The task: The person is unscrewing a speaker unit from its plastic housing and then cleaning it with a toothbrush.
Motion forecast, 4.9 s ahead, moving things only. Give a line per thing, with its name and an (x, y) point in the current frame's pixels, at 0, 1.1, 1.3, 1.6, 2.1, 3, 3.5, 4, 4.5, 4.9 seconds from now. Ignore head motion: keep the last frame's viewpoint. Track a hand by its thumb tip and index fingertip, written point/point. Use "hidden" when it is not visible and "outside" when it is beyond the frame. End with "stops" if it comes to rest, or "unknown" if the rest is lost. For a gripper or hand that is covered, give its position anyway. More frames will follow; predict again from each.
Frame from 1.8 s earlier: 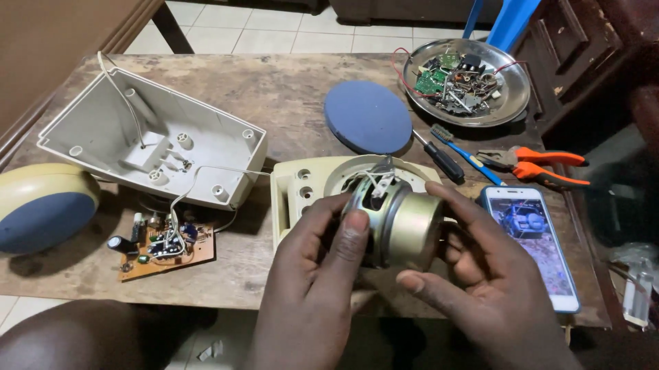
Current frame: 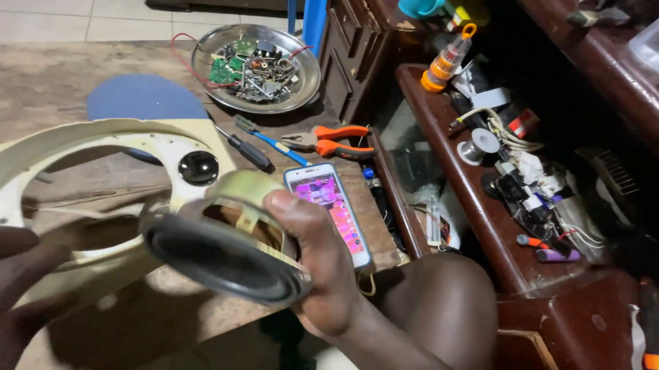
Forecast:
speaker driver with black cone: (235, 242) (286, 230) (275, 245) (267, 253) (228, 264) (180, 278) (165, 298) (170, 276) (155, 264) (156, 265)
cream plastic front housing: (108, 206) outside outside outside outside outside outside outside stops
glossy black dust cap: (198, 168) outside outside hidden hidden hidden hidden hidden hidden hidden
left hand: (57, 296)/(58, 251) outside outside outside outside outside outside outside outside outside
right hand: (280, 192)/(223, 214) (293, 211)/(259, 182) (262, 201)/(211, 202) (302, 207)/(221, 230) unknown

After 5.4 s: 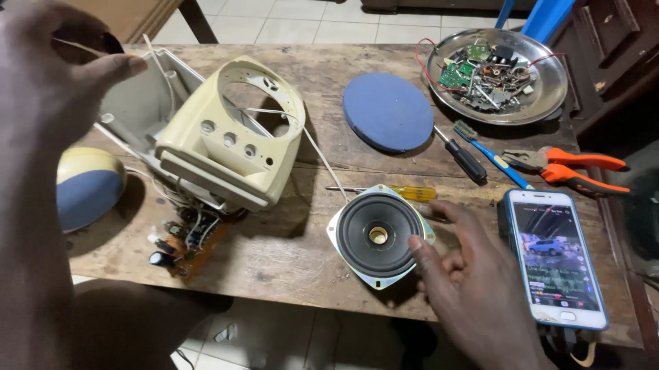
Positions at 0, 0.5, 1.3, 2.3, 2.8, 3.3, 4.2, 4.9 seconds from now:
glossy black dust cap: (111, 44) (404, 233) (381, 226) (380, 226) (378, 217) (377, 214) (365, 202) (357, 209)
blue toothbrush: (493, 156) (493, 156) (493, 156) (493, 156) (493, 156) (483, 153) (582, 139) (420, 242)
left hand: (156, 69)/(119, 47) (400, 244)/(404, 209) (368, 226)/(366, 208) (384, 236)/(391, 219) (381, 228)/(387, 207) (380, 226)/(385, 203) (370, 206)/(371, 182) (352, 203)/(359, 185)
right hand: (414, 242)/(424, 209) (409, 257)/(407, 217) (388, 248)/(393, 210) (554, 173)/(558, 171) (508, 174)/(512, 179) (508, 176)/(517, 184) (586, 185)/(586, 179) (432, 259)/(430, 250)

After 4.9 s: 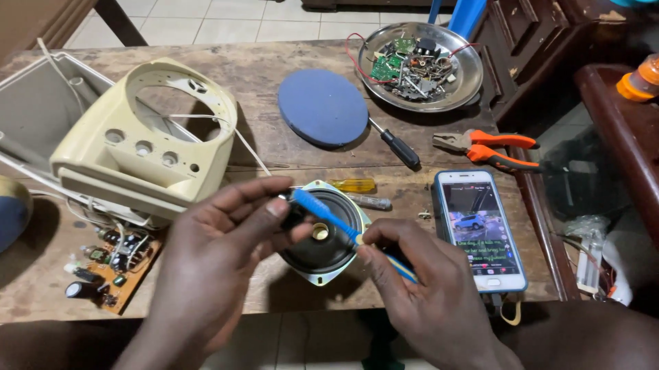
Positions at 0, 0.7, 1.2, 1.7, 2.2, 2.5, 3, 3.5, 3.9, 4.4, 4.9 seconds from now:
glossy black dust cap: (290, 210) (276, 200) (279, 227) (287, 237) (288, 236) (286, 232) (288, 231) (303, 233) (317, 233) stops
blue toothbrush: (353, 235) (337, 245) (562, 174) (521, 173) (525, 170) (541, 167) (579, 163) (582, 167) (590, 164) (583, 162) (558, 167)
left hand: (283, 204)/(292, 184) (270, 209)/(289, 183) (265, 225)/(295, 192) (272, 229)/(307, 203) (272, 226)/(307, 207) (279, 231)/(305, 202) (292, 238)/(304, 206) (302, 229)/(297, 223) (314, 237)/(322, 212) (318, 232)/(318, 223) (318, 231)/(317, 223)
right hand: (367, 250)/(366, 241) (350, 262)/(353, 252) (534, 188)/(520, 194) (511, 189)/(499, 201) (514, 185)/(501, 194) (530, 176)/(518, 201) (548, 167)/(515, 197) (546, 163)/(522, 196) (551, 158)/(523, 194) (559, 157)/(517, 190) (534, 159)/(501, 180)

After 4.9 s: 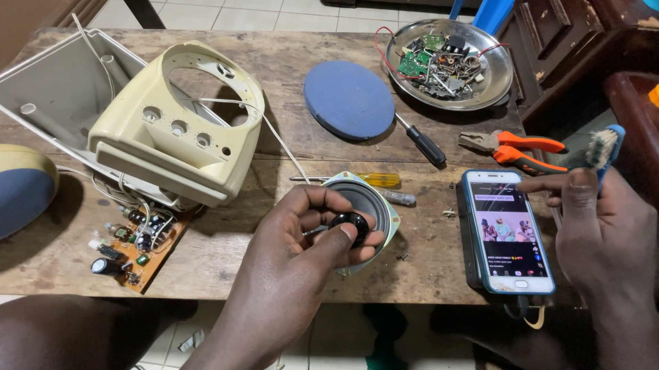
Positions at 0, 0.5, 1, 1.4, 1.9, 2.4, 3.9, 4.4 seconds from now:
blue toothbrush: (602, 170) (617, 165) (615, 172) (601, 189) (580, 201) (571, 204) (562, 200) (578, 208)
left hand: (352, 222)/(349, 214) (352, 221)/(350, 213) (352, 236)/(355, 200) (340, 233)/(367, 206) (357, 224)/(367, 213) (357, 225)/(367, 210) (354, 216)/(370, 203) (343, 223)/(371, 204)
right hand: (576, 161)/(534, 181) (580, 160)/(546, 185) (545, 194)/(586, 202) (540, 202)/(580, 211) (529, 232)/(555, 220) (521, 247)/(540, 224) (507, 250)/(546, 223) (532, 258)/(556, 223)

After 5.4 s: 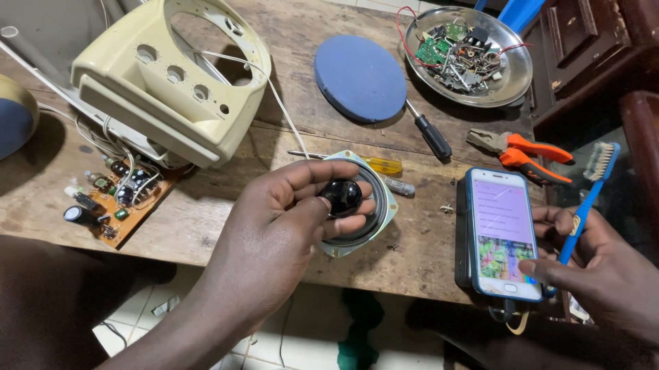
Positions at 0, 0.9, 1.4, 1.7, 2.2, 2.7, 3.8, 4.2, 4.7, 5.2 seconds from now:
blue toothbrush: (579, 219) (576, 222) (579, 219) (578, 219) (565, 210) (568, 217) (577, 215) (577, 216) (571, 217) (555, 209)
left hand: (341, 196)/(365, 179) (353, 203)/(358, 172) (353, 196)/(355, 170) stops
right hand: (525, 263)/(556, 233) (522, 272)/(554, 238) (528, 258)/(561, 236) (527, 257)/(558, 235) (507, 250)/(542, 232) (516, 261)/(553, 235) (531, 250)/(560, 234) (530, 257)/(557, 235) (520, 257)/(555, 234) (492, 254)/(537, 234)

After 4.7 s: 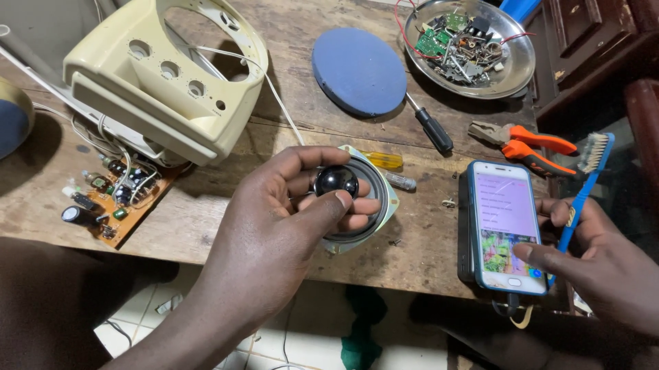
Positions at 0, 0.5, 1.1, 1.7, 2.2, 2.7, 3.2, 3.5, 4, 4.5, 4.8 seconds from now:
glossy black dust cap: (337, 183) (336, 183) (336, 182) (336, 182) (337, 182) (339, 182) (324, 170) (324, 179) (302, 144) (336, 190) (280, 151)
blue toothbrush: (576, 209) (559, 201) (631, 206) (615, 181) (633, 190) (557, 215) (372, 213) (359, 219) (362, 221) (378, 210) (357, 222)
left hand: (346, 189)/(350, 164) (349, 191)/(351, 164) (346, 190)/(350, 162) (346, 189)/(351, 162) (347, 191)/(353, 163) (334, 182)/(353, 162) (327, 170)/(330, 138) (327, 183)/(336, 152) (306, 157)/(311, 118) (334, 188)/(344, 154) (273, 147)/(289, 120)
right hand: (524, 251)/(559, 226) (495, 247)/(540, 227) (584, 199)/(568, 213) (566, 207)/(531, 187) (579, 198)/(587, 220) (505, 212)/(527, 225) (383, 235)/(364, 234) (372, 244)/(355, 236) (376, 244)/(356, 243) (385, 238)/(363, 235) (368, 244)/(343, 248)

